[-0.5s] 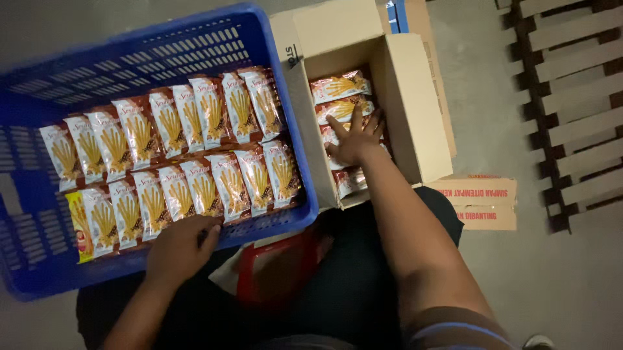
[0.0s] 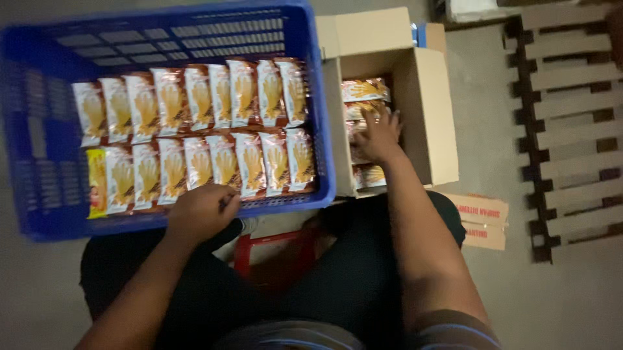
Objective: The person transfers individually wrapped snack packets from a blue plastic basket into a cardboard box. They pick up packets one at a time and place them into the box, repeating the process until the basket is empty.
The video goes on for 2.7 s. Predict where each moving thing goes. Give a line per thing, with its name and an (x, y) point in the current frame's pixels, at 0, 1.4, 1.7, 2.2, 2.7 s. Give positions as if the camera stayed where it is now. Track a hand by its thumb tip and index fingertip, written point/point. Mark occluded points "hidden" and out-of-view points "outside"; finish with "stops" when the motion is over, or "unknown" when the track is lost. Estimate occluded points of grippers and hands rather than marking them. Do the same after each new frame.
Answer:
white and brown snack packet: (143, 106) (143, 106) (145, 100) (110, 92) (247, 153)
left hand: (239, 199)/(234, 197) (148, 130)/(149, 134) (148, 120)/(142, 126) (111, 107)/(101, 108) (239, 176)/(229, 160)
right hand: (357, 134)/(361, 114) (304, 175)/(301, 171) (309, 172)/(306, 166) (306, 171)/(302, 169) (307, 167)/(300, 165)

